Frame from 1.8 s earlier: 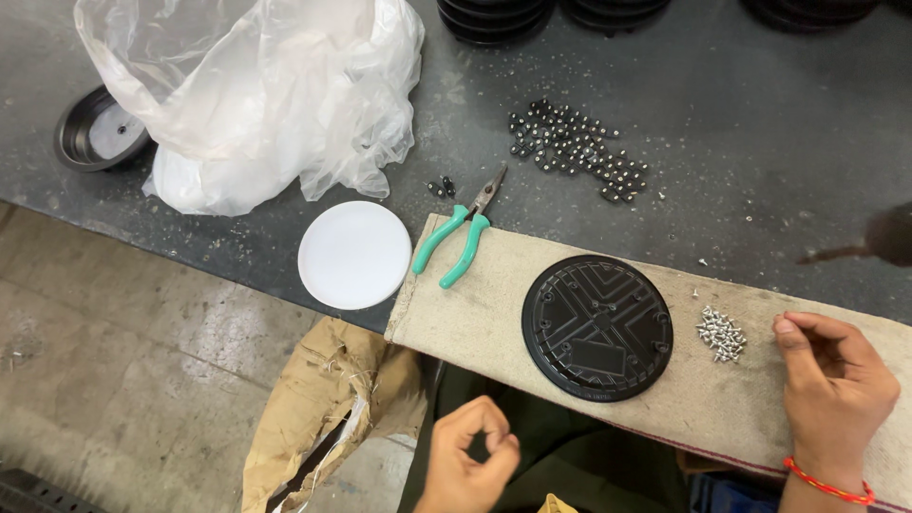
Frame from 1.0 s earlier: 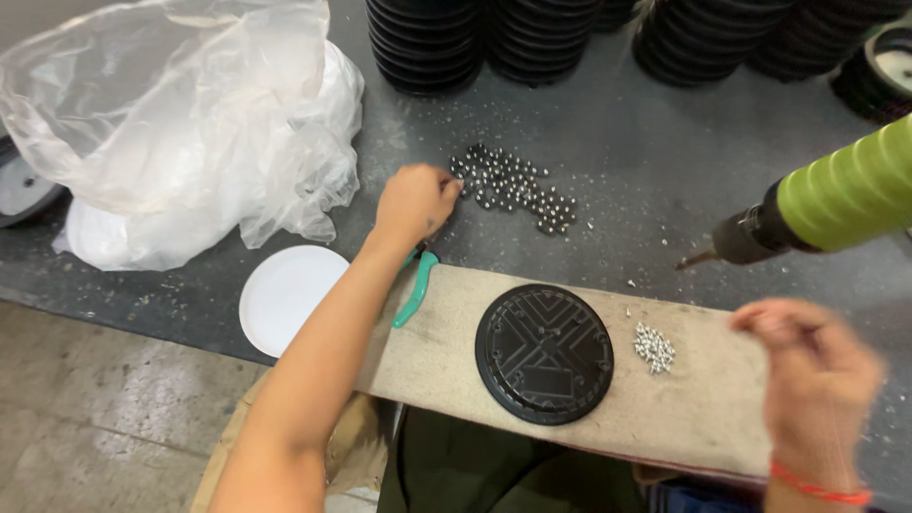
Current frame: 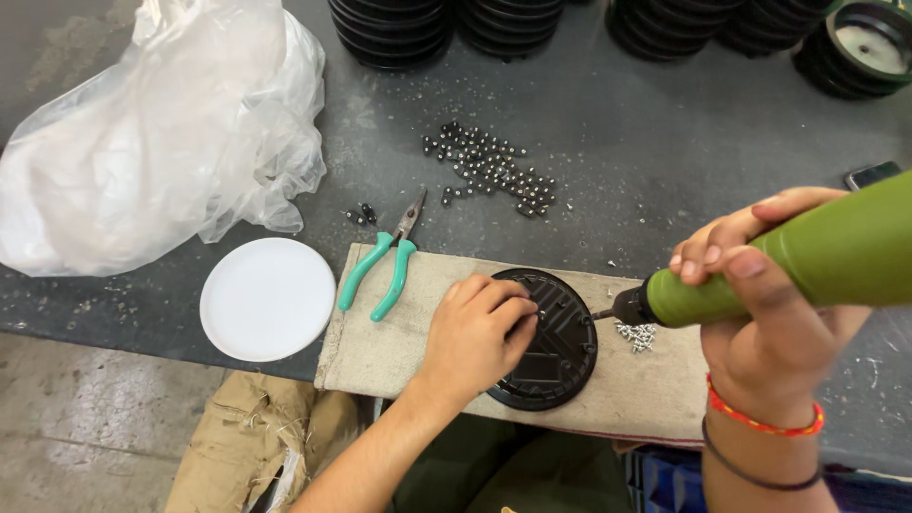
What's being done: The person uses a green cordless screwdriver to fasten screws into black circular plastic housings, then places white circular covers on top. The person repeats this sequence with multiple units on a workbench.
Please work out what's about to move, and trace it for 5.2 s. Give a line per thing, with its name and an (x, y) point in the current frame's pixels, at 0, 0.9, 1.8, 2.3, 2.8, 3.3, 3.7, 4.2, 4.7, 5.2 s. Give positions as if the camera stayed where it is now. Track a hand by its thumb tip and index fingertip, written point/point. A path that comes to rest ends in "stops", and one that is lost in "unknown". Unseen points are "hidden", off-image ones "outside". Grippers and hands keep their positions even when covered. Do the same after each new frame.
green electric screwdriver: (791, 261) (758, 263) (746, 255) (787, 250) (813, 288) (771, 253) (745, 252) (737, 253) (736, 260) (739, 261)
small black screw fastener: hidden hidden hidden hidden (494, 281) (522, 300) (544, 316) (543, 314) (542, 314) (533, 315)
left hand: (532, 319)/(531, 307) (526, 328)/(533, 319) (526, 327)/(528, 305) (556, 333)/(549, 309) (499, 289)/(493, 274) (537, 318)/(535, 306) (528, 329)/(535, 318) (528, 327)/(534, 313) (528, 326)/(534, 314) (508, 312)/(509, 282)
right hand: (738, 255)/(763, 239) (664, 257)/(684, 252) (654, 249)/(682, 244) outside/(797, 198) outside/(834, 238) outside/(748, 254) (842, 326)/(708, 241) (839, 319)/(697, 237) (739, 312)/(671, 228) (829, 320)/(707, 241)

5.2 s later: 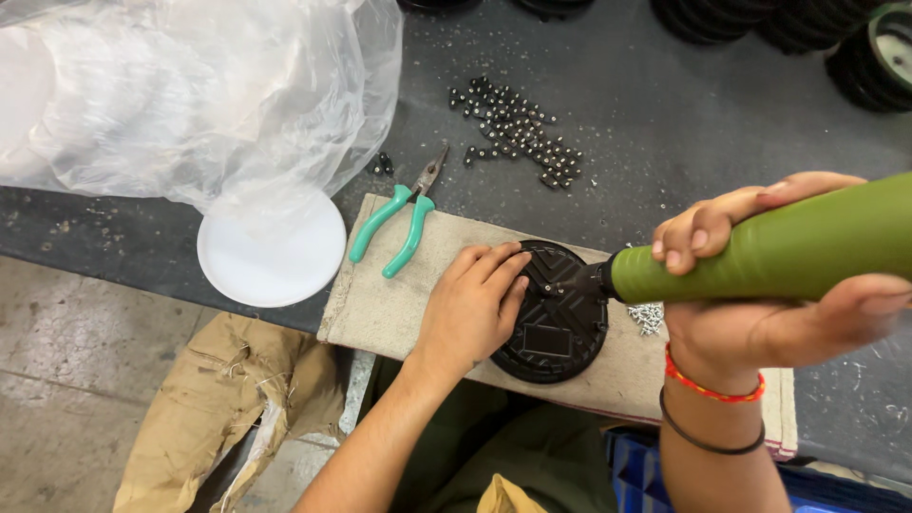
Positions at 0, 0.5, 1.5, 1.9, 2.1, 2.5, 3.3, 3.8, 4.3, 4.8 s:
green electric screwdriver: (770, 254) (756, 260) hidden hidden hidden hidden hidden hidden hidden (740, 268)
left hand: (523, 283)/(527, 253) (521, 283)/(526, 252) (557, 316)/(548, 274) (558, 317)/(546, 275) (559, 318)/(547, 275) (559, 320)/(546, 277) (559, 321)/(545, 279) (558, 317)/(542, 271) (551, 305)/(546, 282) (552, 307)/(545, 284)

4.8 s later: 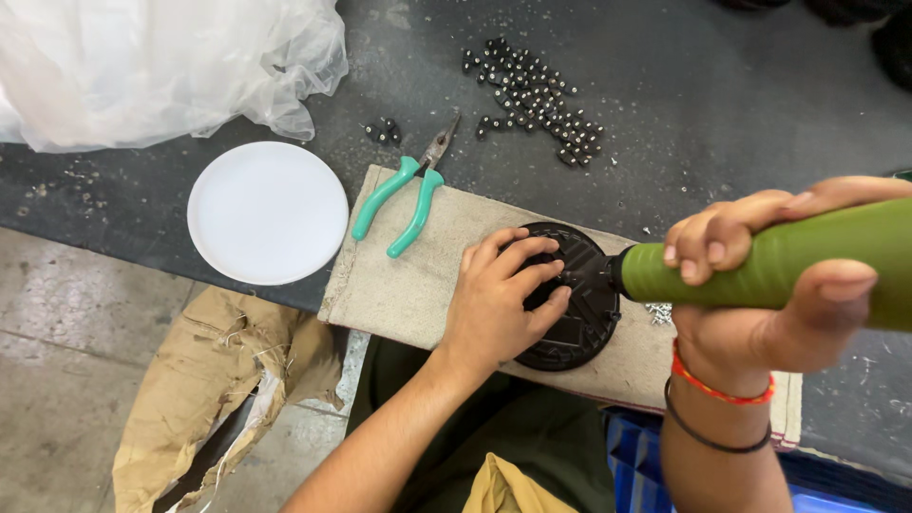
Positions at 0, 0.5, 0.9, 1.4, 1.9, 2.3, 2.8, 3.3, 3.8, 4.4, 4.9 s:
green electric screwdriver: (777, 264) (795, 169) (904, 197) (872, 98) stops
black circular plastic housing: (556, 296) (556, 295) (551, 326) (569, 310) (560, 266) (560, 266) (560, 266) (560, 266) (560, 266) (614, 341) (610, 350)
white circular cover: (268, 212) (268, 212) (268, 212) (268, 212) (268, 212) (270, 207) (603, 359) (628, 370) (648, 343) (626, 366) (648, 374)
small black screw fastener: (572, 276) (572, 276) (564, 304) (577, 270) hidden hidden hidden hidden hidden hidden hidden
small black screw fastener: (560, 273) (560, 273) (550, 308) (563, 271) hidden hidden hidden hidden hidden hidden hidden
left hand: (563, 292)/(557, 268) (571, 323)/(539, 236) (521, 391)/(538, 306) (541, 357)/(545, 272) (440, 238)/(431, 211) (305, 263)/(297, 248) (541, 422)/(547, 406) (570, 404)/(592, 394) (495, 257)/(486, 225) (627, 403)/(614, 318) (641, 424)/(624, 326)
right hand: (848, 284)/(794, 233) (790, 192)/(760, 161) outside (883, 286)/(792, 257) (732, 265)/(706, 263) (724, 273)/(704, 271) (605, 378)/(651, 326) (626, 389)/(655, 359) (679, 361)/(698, 346) (617, 358)/(670, 330) (596, 374)/(672, 368)

